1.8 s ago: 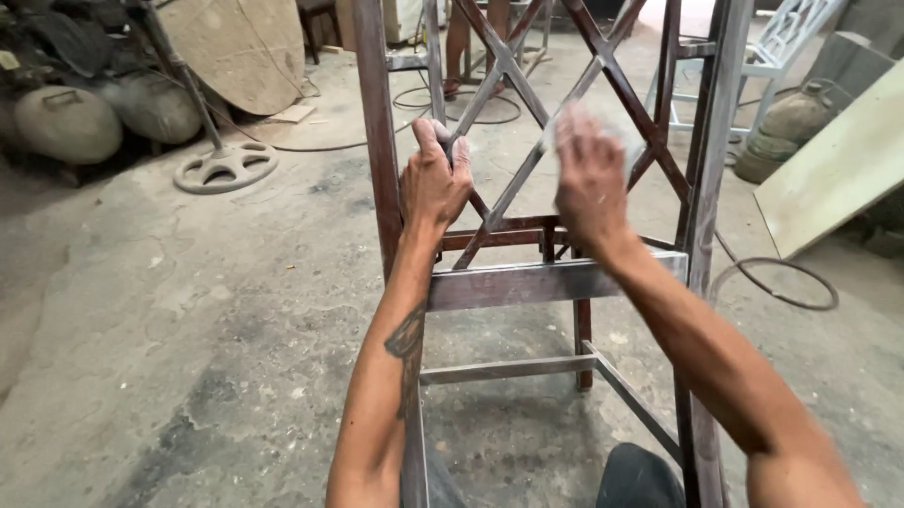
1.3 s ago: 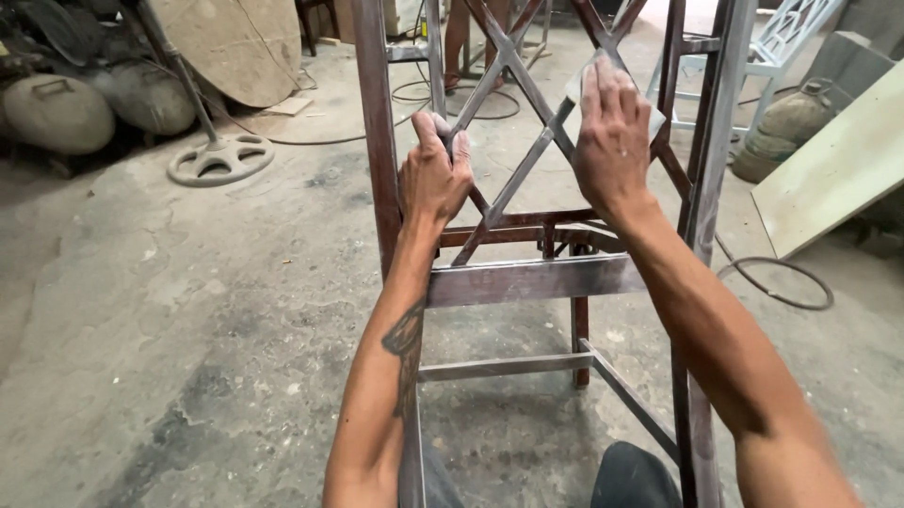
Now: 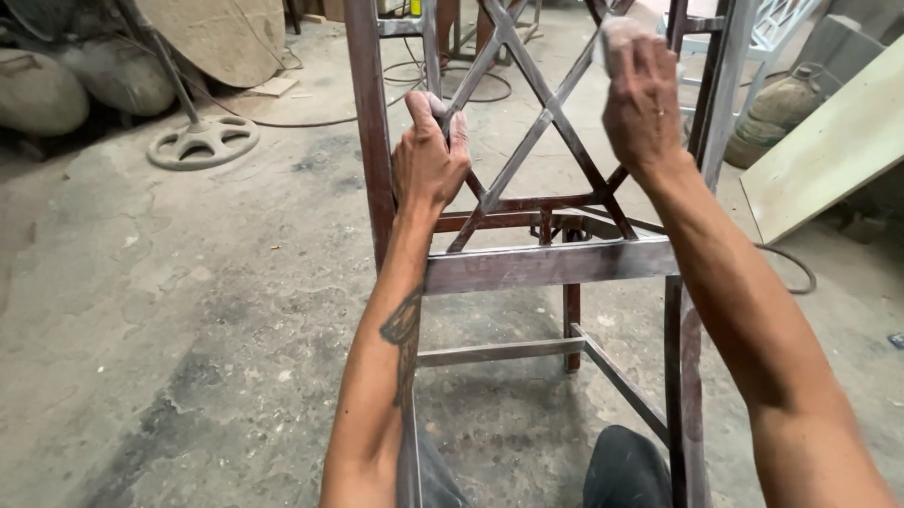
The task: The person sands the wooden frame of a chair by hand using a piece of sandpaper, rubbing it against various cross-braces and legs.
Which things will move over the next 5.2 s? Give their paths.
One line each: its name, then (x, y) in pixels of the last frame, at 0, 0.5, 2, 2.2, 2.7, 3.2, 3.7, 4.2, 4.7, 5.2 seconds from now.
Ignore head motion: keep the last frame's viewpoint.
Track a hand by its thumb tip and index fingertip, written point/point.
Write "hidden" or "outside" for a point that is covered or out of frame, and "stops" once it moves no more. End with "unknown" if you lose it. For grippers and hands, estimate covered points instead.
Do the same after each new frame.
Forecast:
gray folded sandpaper: (626, 42) (616, 66) (568, 117) (568, 126) (576, 137) (602, 84) (592, 84) (578, 139) (560, 131) (617, 203)
left hand: (456, 113)/(437, 115) (455, 112)/(437, 114) (453, 116)/(439, 116) (452, 111)/(437, 113) (456, 113)/(440, 114) (456, 111)/(438, 115) (454, 113)/(437, 115) (451, 120)/(435, 109) (453, 131)/(436, 114) (453, 130)/(446, 93)
right hand: (633, 77)/(608, 31) (631, 84)/(597, 35) (563, 135)/(545, 87) (572, 140)/(550, 98) (548, 156)/(555, 103) (582, 95)/(590, 51) (573, 88)/(576, 56) (558, 153)/(557, 108) (556, 141)/(549, 94) (616, 214)/(617, 162)

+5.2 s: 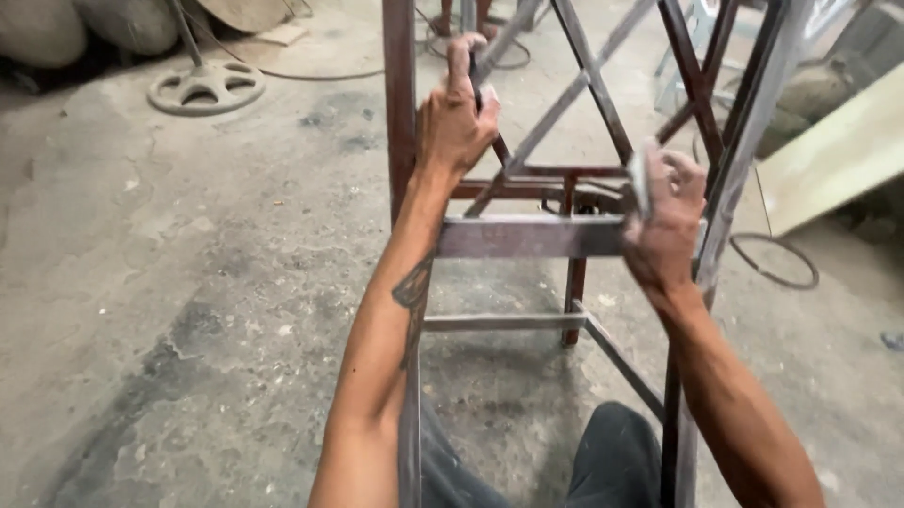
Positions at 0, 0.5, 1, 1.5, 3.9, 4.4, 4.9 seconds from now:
dark wooden lattice-back chair frame: (562, 237) (567, 234) (555, 242) (562, 240) (549, 249) (536, 256) (544, 259)
gray folded sandpaper: (647, 181) (720, 176) (713, 180) (717, 181) hidden (602, 207) (580, 217)
left hand: (481, 90)/(477, 49) (475, 88)/(481, 46) (609, 162)/(588, 102) (484, 156)/(472, 113) (390, 211)/(368, 223) (392, 158)/(368, 174) (409, 143)/(386, 157)
right hand: (643, 193)/(653, 136) (733, 161)/(732, 160) (724, 174)/(729, 164) (723, 175)/(727, 170) unknown

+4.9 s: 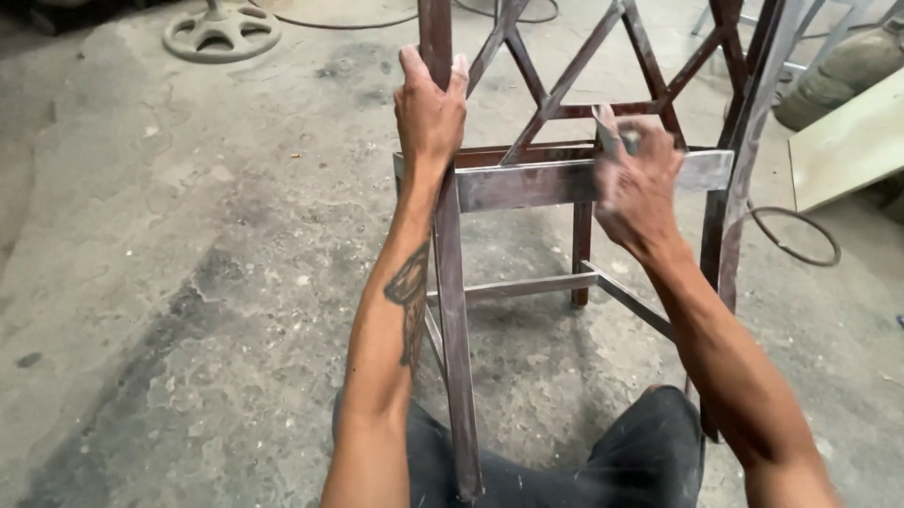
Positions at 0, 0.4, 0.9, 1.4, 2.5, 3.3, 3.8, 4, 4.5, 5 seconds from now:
gray folded sandpaper: (621, 141) (578, 128) (615, 62) (591, 91) (550, 88) (540, 57) (556, 38) (546, 36) (563, 56) (538, 35)
right hand: (609, 167)/(601, 109) (559, 134)/(565, 90) (598, 81)/(601, 31) (590, 82)/(586, 42) (536, 98)/(527, 54) (529, 84)/(522, 34) (564, 63)/(556, 60) (557, 61)/(553, 70) (586, 81)/(557, 74) (518, 65)/outside

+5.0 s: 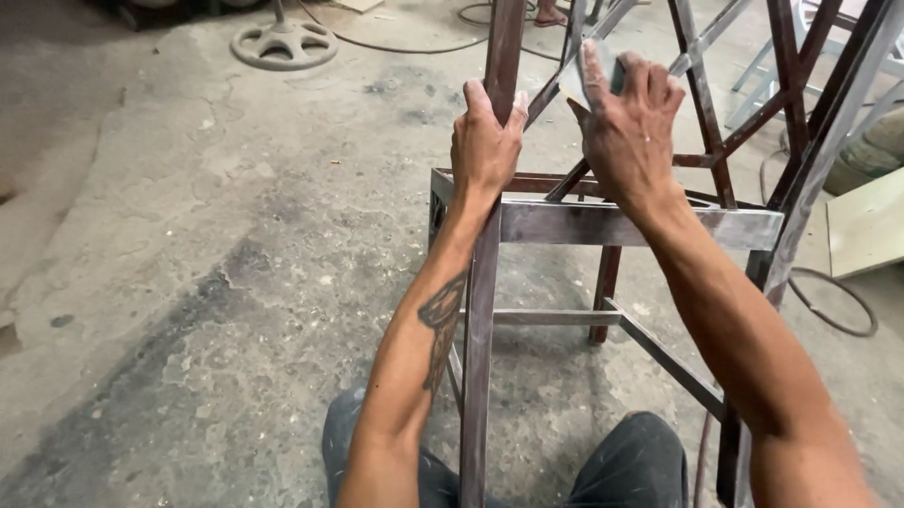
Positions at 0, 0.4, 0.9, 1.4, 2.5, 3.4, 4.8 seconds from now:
gray folded sandpaper: (593, 76) (586, 89) (602, 63) (599, 58) (596, 74) (557, 130) (535, 128)
left hand: (522, 91)/(493, 103) (522, 90)/(495, 102) (522, 90)/(493, 101) (520, 90)/(492, 105) (518, 84)/(496, 101) (497, 78)/(494, 97) (495, 77)/(488, 100)
right hand: (569, 102)/(582, 42) (570, 102)/(575, 51) (589, 82)/(595, 26) (606, 84)/(585, 36) (623, 90)/(596, 34) (577, 138)/(554, 108) (510, 127)/(523, 128)

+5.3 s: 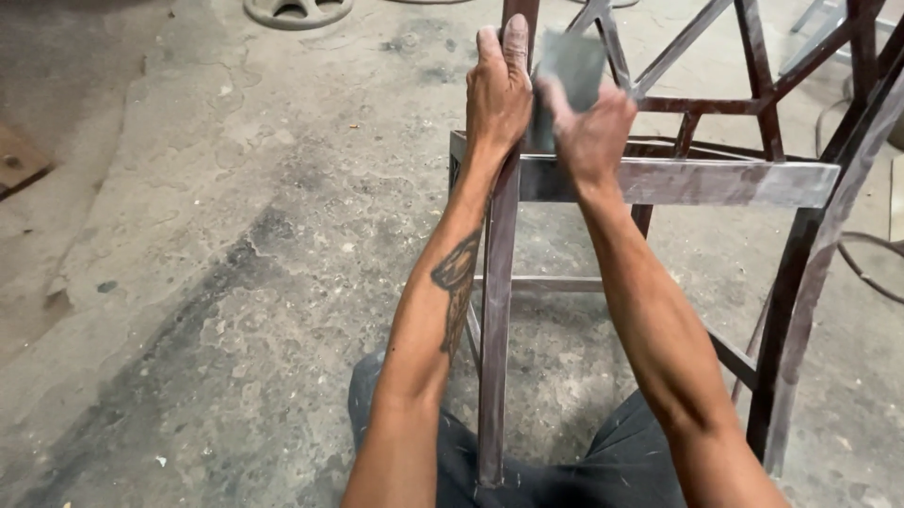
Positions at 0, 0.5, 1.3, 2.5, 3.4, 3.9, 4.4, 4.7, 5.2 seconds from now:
dark wooden lattice-back chair frame: (658, 181) (654, 178) (656, 180) (690, 182) (670, 182) (672, 191) (669, 195) (671, 192) (666, 177)
gray folded sandpaper: (568, 76) (570, 68) (560, 83) (674, 39) (638, 53) (655, 113) (634, 62) (633, 53) (733, 117)
right hand: (541, 76)/(556, 86) (535, 78)/(547, 81) (535, 78)/(551, 73) (670, 14)/(661, 38) (610, 71)/(623, 16) (632, 108)/(654, 64) (579, 90)/(618, 25) (587, 82)/(620, 21) (724, 123)/(700, 107)

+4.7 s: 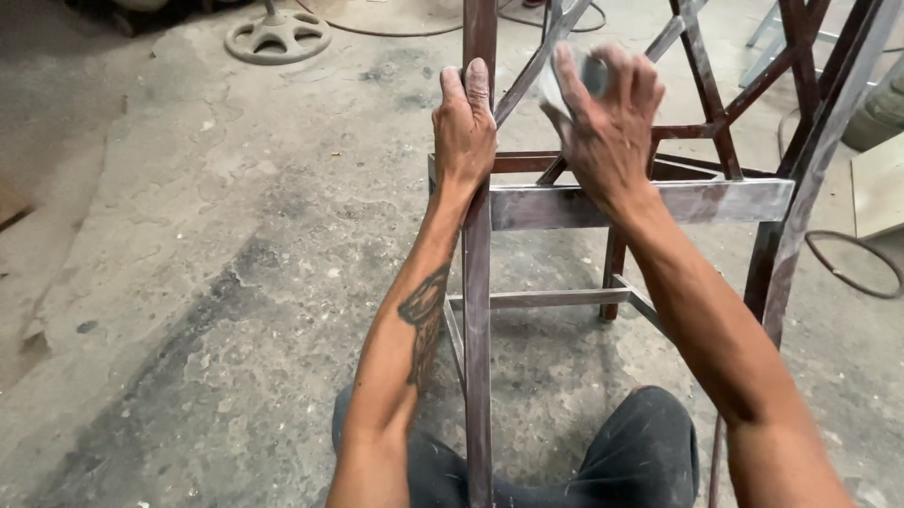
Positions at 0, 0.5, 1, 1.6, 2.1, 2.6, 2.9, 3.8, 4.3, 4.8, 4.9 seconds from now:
dark wooden lattice-back chair frame: (624, 205) (619, 191) (618, 189) (632, 190) (620, 185) (623, 194) (617, 197) (616, 196) (614, 196) (616, 190) (616, 199)
gray folded sandpaper: (579, 79) (674, 133) (642, 130) (575, 152) (601, 105) (653, 46) (653, 51) (687, 118) (660, 110) (632, 101) (673, 114)
right hand: (541, 107)/(563, 52) (667, 139)/(645, 125) (638, 129)/(631, 116) (606, 151)/(578, 120) (619, 136)/(594, 99) (675, 82)/(649, 25) (698, 73)/(645, 24) (683, 117)/(676, 104) (637, 130)/(665, 114) (611, 127)/(646, 110) (635, 126)/(673, 118)

